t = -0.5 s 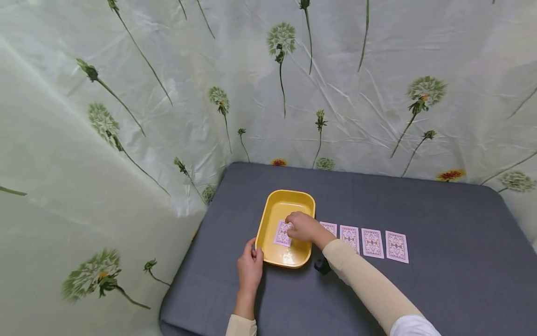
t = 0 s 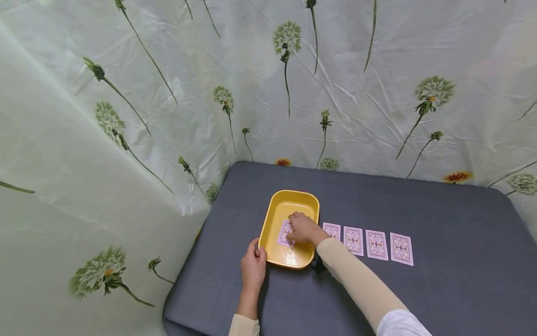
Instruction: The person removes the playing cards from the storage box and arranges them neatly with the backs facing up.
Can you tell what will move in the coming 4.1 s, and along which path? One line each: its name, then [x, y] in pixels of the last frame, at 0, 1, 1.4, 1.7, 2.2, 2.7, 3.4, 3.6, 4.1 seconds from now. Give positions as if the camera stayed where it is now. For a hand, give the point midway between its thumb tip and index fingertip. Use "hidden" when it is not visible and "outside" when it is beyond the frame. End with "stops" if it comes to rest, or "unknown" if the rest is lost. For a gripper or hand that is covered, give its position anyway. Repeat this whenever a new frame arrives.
pink-backed playing card: [286, 233] [286, 232] [286, 230] [287, 228] [289, 226] [295, 222] [308, 220] [314, 220] [332, 223]
right hand: [286, 230] [288, 237] [288, 236] [288, 235] [289, 233] [291, 229] [307, 225] [312, 225] [330, 228]

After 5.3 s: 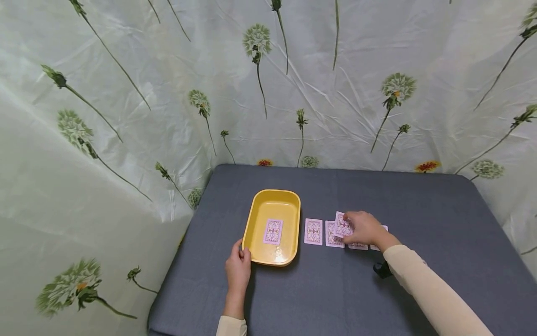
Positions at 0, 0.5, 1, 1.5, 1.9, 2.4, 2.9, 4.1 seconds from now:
pink-backed playing card: [343, 224] [359, 227] [377, 234] [394, 234] [403, 239] [404, 241] [404, 241] hidden
right hand: [342, 230] [358, 234] [376, 241] [394, 241] [404, 247] [403, 247] [403, 244] [347, 216]

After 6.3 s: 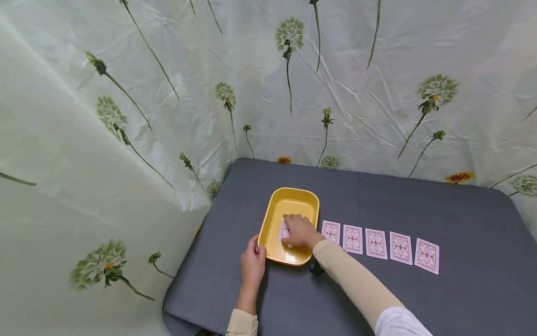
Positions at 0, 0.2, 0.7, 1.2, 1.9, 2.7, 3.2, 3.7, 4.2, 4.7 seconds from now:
pink-backed playing card: [286, 231] [285, 231] [285, 231] [285, 231] [290, 229] [303, 218] [313, 216] [337, 219] [352, 224] [363, 227]
right hand: [281, 230] [281, 231] [284, 232] [283, 232] [286, 229] [300, 222] [310, 219] [333, 221] [349, 226] [361, 229]

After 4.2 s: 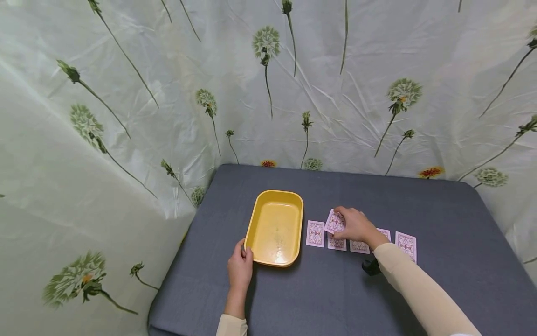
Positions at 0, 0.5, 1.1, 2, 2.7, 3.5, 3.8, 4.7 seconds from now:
pink-backed playing card: [335, 222] [345, 224] [369, 228] [404, 239] [421, 246] [429, 252] stops
right hand: [332, 224] [343, 226] [367, 230] [403, 239] [421, 249] [429, 254] [429, 255] [426, 247]

